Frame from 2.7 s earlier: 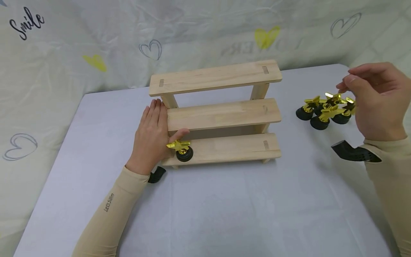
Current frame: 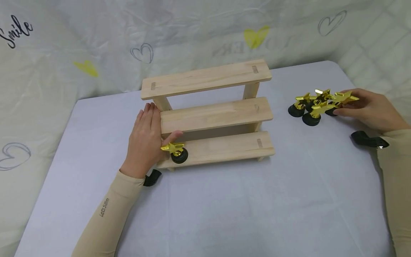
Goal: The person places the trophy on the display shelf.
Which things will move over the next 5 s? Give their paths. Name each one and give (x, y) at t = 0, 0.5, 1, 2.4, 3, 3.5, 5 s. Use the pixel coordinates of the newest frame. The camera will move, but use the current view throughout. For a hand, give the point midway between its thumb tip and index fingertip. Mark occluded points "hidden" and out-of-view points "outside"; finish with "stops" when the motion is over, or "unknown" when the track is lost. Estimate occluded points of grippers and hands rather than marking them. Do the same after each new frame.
gold star trophy with black base: (339, 104) (340, 102) (341, 98) (341, 94) (343, 93) (345, 89) (355, 80)
right hand: (342, 103) (342, 103) (342, 102) (344, 96) (345, 95) (347, 91) (360, 79)

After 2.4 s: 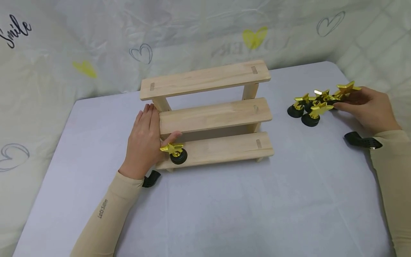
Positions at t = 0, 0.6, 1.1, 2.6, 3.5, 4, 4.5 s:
gold star trophy with black base: (340, 94) (342, 94) (345, 90) (355, 80) (323, 91) (305, 101) (293, 108)
right hand: (343, 97) (344, 95) (346, 92) (359, 79) (328, 96) (311, 108) (299, 113)

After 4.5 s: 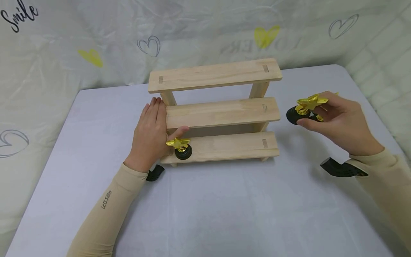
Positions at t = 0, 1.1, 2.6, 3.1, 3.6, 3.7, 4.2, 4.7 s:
gold star trophy with black base: (304, 109) (288, 123) (256, 142) (254, 141) stops
right hand: (309, 115) (293, 130) (262, 149) (259, 148) (261, 146) (261, 146) (261, 141) (262, 141)

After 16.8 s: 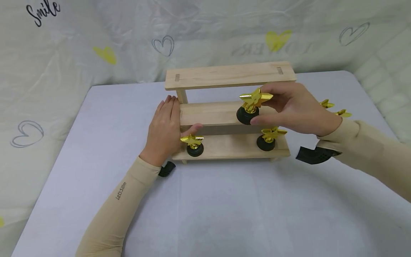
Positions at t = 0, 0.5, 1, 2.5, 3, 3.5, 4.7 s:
gold star trophy with black base: hidden (227, 112) (210, 110) (193, 107) stops

